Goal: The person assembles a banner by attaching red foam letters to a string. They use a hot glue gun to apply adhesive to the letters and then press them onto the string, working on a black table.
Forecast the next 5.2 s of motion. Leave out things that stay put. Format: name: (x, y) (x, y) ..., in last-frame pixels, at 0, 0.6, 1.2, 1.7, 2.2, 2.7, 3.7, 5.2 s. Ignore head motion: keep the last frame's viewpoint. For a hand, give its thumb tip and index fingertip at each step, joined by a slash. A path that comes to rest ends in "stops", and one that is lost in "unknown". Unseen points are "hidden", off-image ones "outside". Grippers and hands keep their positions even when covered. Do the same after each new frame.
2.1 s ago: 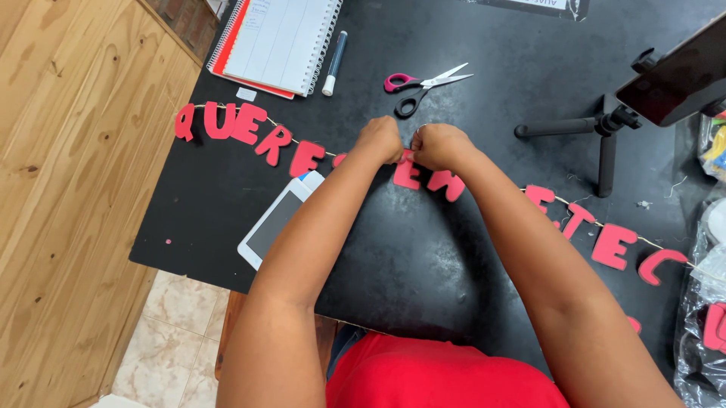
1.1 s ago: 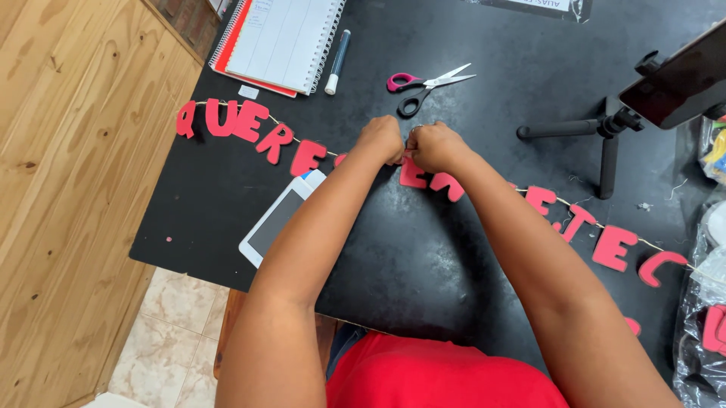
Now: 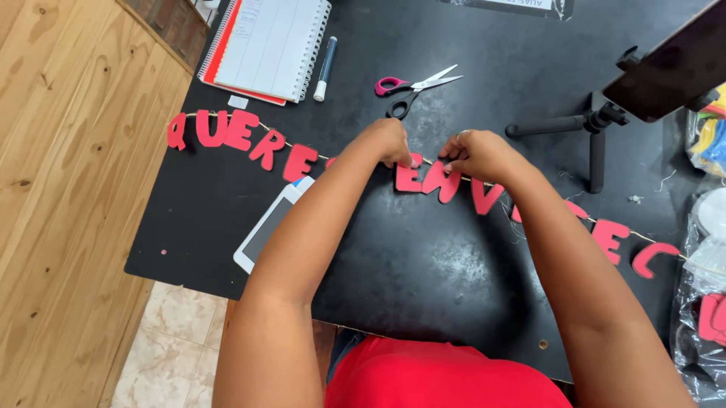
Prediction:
left hand: (410, 163)/(403, 159) (437, 165)/(426, 147) (439, 169)/(426, 151) (439, 172)/(428, 156) (436, 173)/(437, 166) (435, 176)/(434, 165) (444, 178)/(442, 164) (469, 182)/(465, 169)
right hand: (446, 171)/(446, 160) (469, 164)/(469, 153) (453, 167)/(452, 158) (446, 169)/(447, 160) (446, 171)/(454, 166) (457, 136)/(461, 134) (458, 181)/(460, 176) (474, 192)/(481, 185)

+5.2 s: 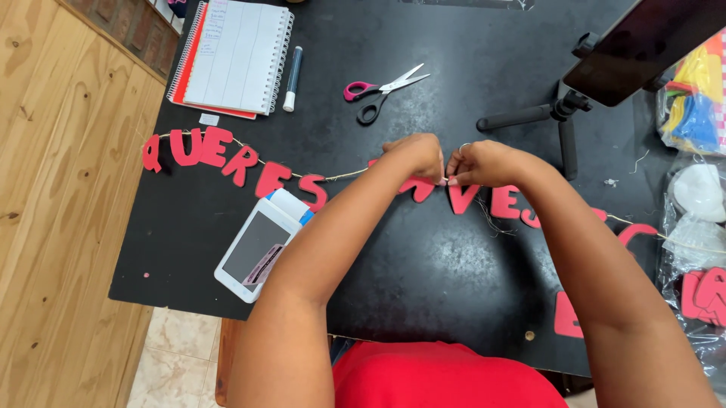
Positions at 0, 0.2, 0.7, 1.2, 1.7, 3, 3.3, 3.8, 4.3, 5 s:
left hand: (442, 180)/(438, 167) (443, 175)/(441, 171) (452, 180)/(439, 151) (478, 183)/(474, 170) (474, 185)/(473, 176) (484, 188)/(489, 185) (486, 191)/(490, 186) (499, 198)/(482, 193) (499, 199)/(487, 179) (505, 198)/(503, 192)
right hand: (449, 190)/(455, 182) (467, 188)/(469, 183) (479, 193)/(490, 184) (515, 184)/(514, 177) (505, 194)/(507, 186) (511, 192)/(512, 190) (512, 195)/(509, 190) (554, 181)/(542, 180) (544, 209)/(547, 201) (546, 202)/(543, 198)

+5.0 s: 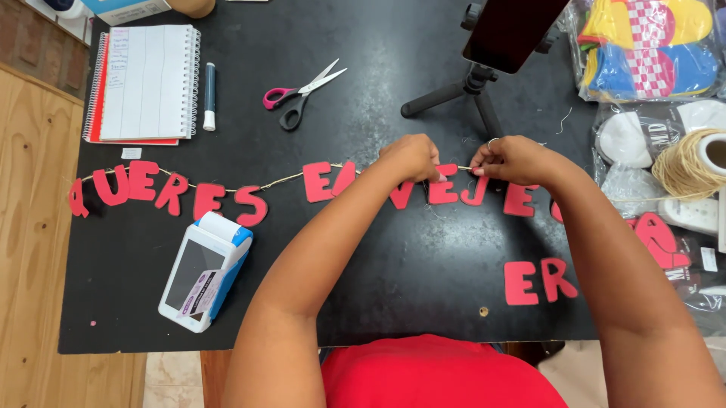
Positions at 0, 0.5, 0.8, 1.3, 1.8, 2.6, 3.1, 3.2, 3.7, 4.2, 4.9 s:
left hand: (439, 180)/(437, 173) (438, 179)/(438, 174) (440, 182)/(438, 176) (451, 185)/(446, 176) (465, 185)/(452, 180) (461, 186)/(459, 186) (471, 183)/(457, 181) (471, 185)/(457, 182) (512, 193)/(499, 162) (522, 188)/(517, 188) (518, 186)/(512, 187)
right hand: (480, 176)/(478, 173) (471, 173)/(479, 168) (475, 178)/(482, 174) (483, 173)/(480, 171) (545, 174)/(535, 169) (512, 192)/(521, 185) (532, 178)/(531, 180) (531, 181)/(530, 182) (531, 182)/(527, 184) (540, 158)/(535, 169) (538, 135)/(549, 187)

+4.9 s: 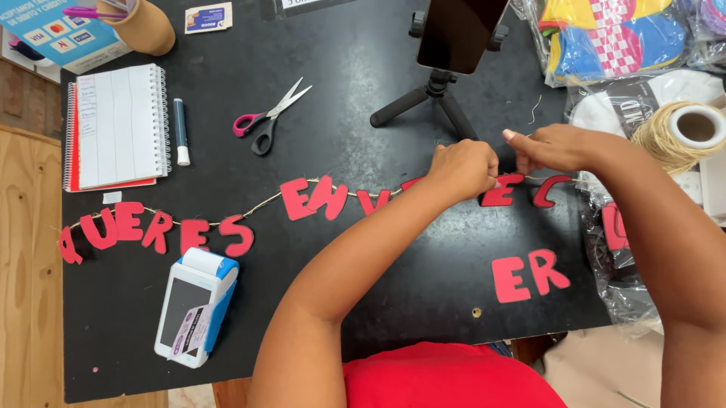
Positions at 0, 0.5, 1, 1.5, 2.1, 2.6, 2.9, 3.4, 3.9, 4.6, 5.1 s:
red foam letter banner on twine: (296, 198) (297, 199) (316, 184) (335, 179) (312, 189) (316, 187) (291, 196) (286, 206) (211, 214) (209, 210) (199, 212)
white and blue card payment terminal: (195, 307) (195, 307) (195, 307) (195, 299) (213, 306) (246, 315) stops
spool of twine: (681, 136) (681, 136) (681, 136) (681, 136) (681, 136) (681, 136) (681, 136) (669, 134) (625, 152) (619, 156) (651, 150)
left hand: (494, 183)/(487, 186) (499, 174)/(490, 177) (394, 181)/(397, 154) (209, 330)/(135, 268) (227, 349)/(165, 305) (183, 277)/(197, 265) (266, 208)/(255, 203) (248, 209)/(240, 216) (165, 218)/(159, 224) (174, 211)/(167, 218) (171, 212)/(165, 214)
right hand: (505, 131)/(525, 181) (517, 164)/(507, 166) (520, 173)/(506, 163) (529, 169)/(521, 165) (505, 181)/(501, 186) (508, 181)/(504, 184) (493, 190)/(487, 188) (680, 162)/(688, 133) (610, 145)/(657, 171) (613, 161)/(655, 167) (637, 150)/(679, 157)

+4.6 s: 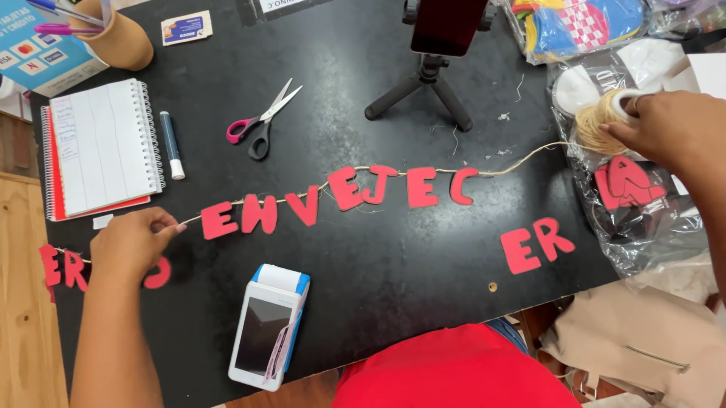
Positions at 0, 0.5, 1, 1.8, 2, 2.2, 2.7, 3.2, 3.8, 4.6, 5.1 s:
white and blue card payment terminal: (269, 326) (269, 326) (269, 326) (269, 326) (274, 327) (264, 333) (146, 311) (125, 282) (127, 272) (142, 272) (142, 272)
spool of twine: (608, 121) (631, 115) (620, 114) hidden hidden hidden hidden hidden hidden (633, 120) (633, 120)
left hand: (181, 226)/(172, 234) (176, 228)/(168, 231) (180, 221)/(175, 226) (258, 377)/(210, 314) (267, 354)/(237, 318) (242, 360)/(228, 333) (124, 343)/(113, 326) (103, 306)/(93, 288) (107, 293)/(97, 277) (252, 325)/(250, 332) (447, 305)/(445, 302)
right hand: (605, 126)/(642, 127) (619, 116)/(657, 118) (617, 122)/(621, 102) (411, 286)/(393, 253) (329, 362)/(305, 323) (310, 370)/(287, 324) (212, 342)/(178, 292) (182, 312)/(160, 266) (177, 298)/(160, 254) (403, 320)/(411, 318) (568, 270)/(563, 270)

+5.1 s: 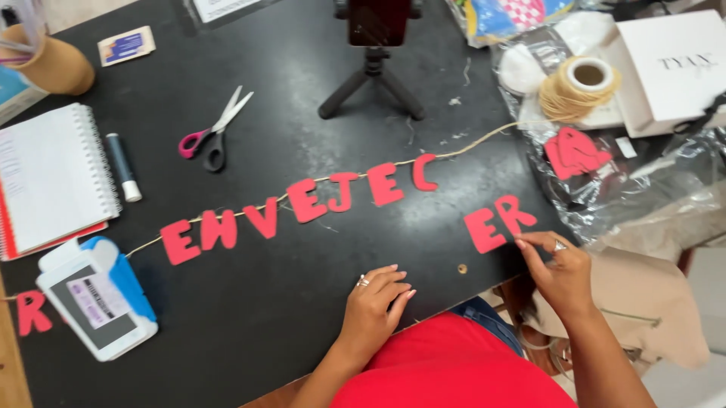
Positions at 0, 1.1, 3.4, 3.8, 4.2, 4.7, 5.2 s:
red foam letter E: (484, 230) (539, 342) outside outside outside outside outside
left hand: (411, 290)/(409, 288) (555, 344)/(555, 351) outside outside outside outside outside
right hand: (523, 240)/(519, 241) (598, 385)/(580, 372) unknown

